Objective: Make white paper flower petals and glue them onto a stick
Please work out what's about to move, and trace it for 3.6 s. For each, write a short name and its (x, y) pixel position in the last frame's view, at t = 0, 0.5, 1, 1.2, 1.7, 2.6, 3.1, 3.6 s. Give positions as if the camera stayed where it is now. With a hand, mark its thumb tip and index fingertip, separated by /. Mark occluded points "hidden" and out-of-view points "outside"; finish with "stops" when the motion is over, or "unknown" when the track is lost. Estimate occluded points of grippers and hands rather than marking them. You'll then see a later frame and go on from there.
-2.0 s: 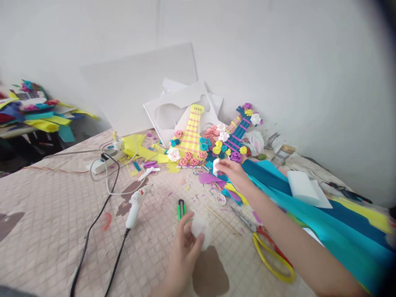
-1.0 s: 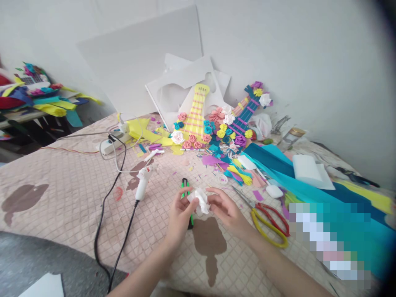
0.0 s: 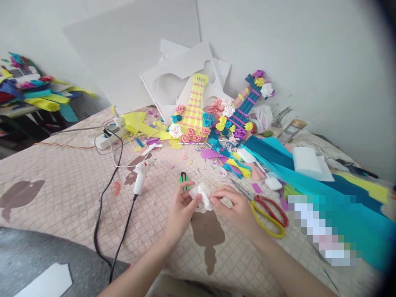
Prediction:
white paper petal: (199, 197) (201, 198) (201, 197) (203, 195) (207, 207) (209, 211) (209, 209) (210, 206)
left hand: (202, 193)/(194, 186) (201, 193)/(196, 186) (202, 193)/(195, 185) (203, 195)/(195, 187) (205, 199)/(204, 201) (210, 202)/(211, 203) (217, 217)/(218, 209) (211, 207)/(210, 199)
right hand: (213, 199)/(211, 203) (218, 198)/(214, 190) (220, 201)/(215, 188) (210, 206)/(208, 200) (213, 207)/(211, 204) (216, 213)/(207, 209) (212, 208)/(216, 202) (214, 208)/(211, 202)

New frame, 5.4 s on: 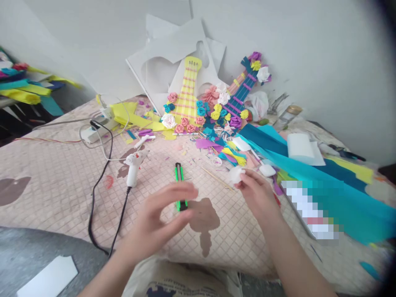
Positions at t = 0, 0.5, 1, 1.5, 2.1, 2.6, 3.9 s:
white paper petal: (236, 176) (229, 186) (240, 182) (239, 193) (203, 198) (204, 190) (196, 191)
right hand: (240, 175)/(241, 173) (233, 186)/(233, 182) (245, 183)/(246, 179) (242, 192)/(240, 189) (212, 199)/(207, 195) (206, 196)/(206, 199) (199, 198)/(190, 188)

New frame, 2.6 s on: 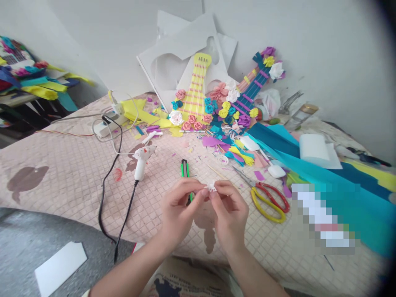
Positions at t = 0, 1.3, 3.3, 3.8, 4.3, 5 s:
white paper petal: (211, 186) (202, 187) (163, 109) hidden hidden hidden
left hand: (204, 193)/(209, 192) (203, 185)/(205, 189) unknown
right hand: (213, 192)/(213, 195) (205, 194)/(197, 183) (162, 101)/(161, 100) (190, 197)/(188, 192) (280, 174)/(280, 170) (239, 258)/(222, 215)

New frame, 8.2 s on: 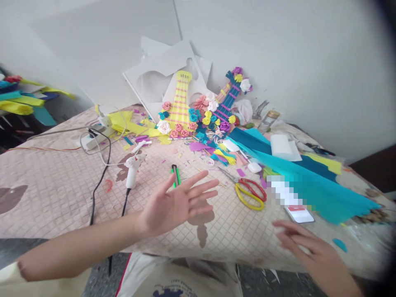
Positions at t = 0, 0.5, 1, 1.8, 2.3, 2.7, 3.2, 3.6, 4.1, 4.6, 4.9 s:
green utility knife: (176, 176) (175, 186) (162, 165) (165, 166) stops
left hand: (178, 177)/(213, 176) (144, 221)/(177, 212) (138, 198)/(152, 184) (197, 164)/(224, 161) (200, 160)/(227, 166) (190, 161)/(222, 162) (223, 202)/(226, 175) (229, 220)/(240, 190) (228, 253)/(254, 229) (225, 247)/(236, 243) (216, 231)/(236, 227)
right hand: (266, 233)/(263, 231) (173, 190)/(176, 170) (155, 166)/(156, 171) (245, 153)/(235, 158) (202, 189)/(200, 183) (232, 158)/(228, 163) unknown

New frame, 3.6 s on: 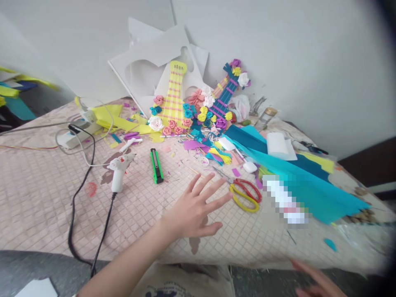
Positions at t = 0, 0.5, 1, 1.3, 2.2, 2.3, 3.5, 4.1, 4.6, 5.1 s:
folded white paper rectangle: (226, 144) (226, 144) (226, 144) (226, 144) (223, 141) (223, 141) (200, 166) (199, 167) (203, 169) (208, 169)
left hand: (222, 228)/(236, 196) (221, 267)/(249, 241) (217, 263)/(229, 257) (208, 241)/(230, 237) (208, 218)/(210, 220) (209, 218)/(209, 221) (197, 159)/(199, 162) (199, 160)/(198, 167) (201, 166)/(203, 167) (205, 174)/(207, 166)

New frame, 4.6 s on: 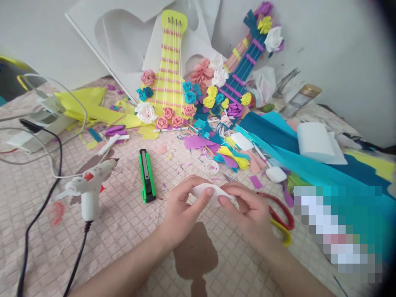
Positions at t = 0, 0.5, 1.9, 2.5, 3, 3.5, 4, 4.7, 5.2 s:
folded white paper rectangle: (213, 194) (223, 190) (217, 188) (213, 189) (209, 190) (205, 191) (197, 188) (191, 191) (182, 146)
scissors with red and yellow handles: (272, 212) (272, 212) (272, 212) (272, 212) (272, 212) (272, 212) (272, 212) (262, 211) (296, 216)
left hand: (210, 190)/(212, 191) (215, 202)/(220, 191) (208, 198)/(207, 184) (219, 206)/(223, 191) (215, 193)/(216, 189) (213, 191)/(212, 193) (205, 180)/(205, 180) (202, 173)/(202, 167) (209, 133)/(202, 130)
right hand: (221, 199)/(220, 200) (224, 198)/(219, 195) (224, 194)/(224, 198) (224, 196)/(223, 197) (235, 187)/(229, 197) (222, 191)/(222, 195) (240, 193)/(242, 194) (269, 221)/(267, 206) (278, 227)/(262, 204)

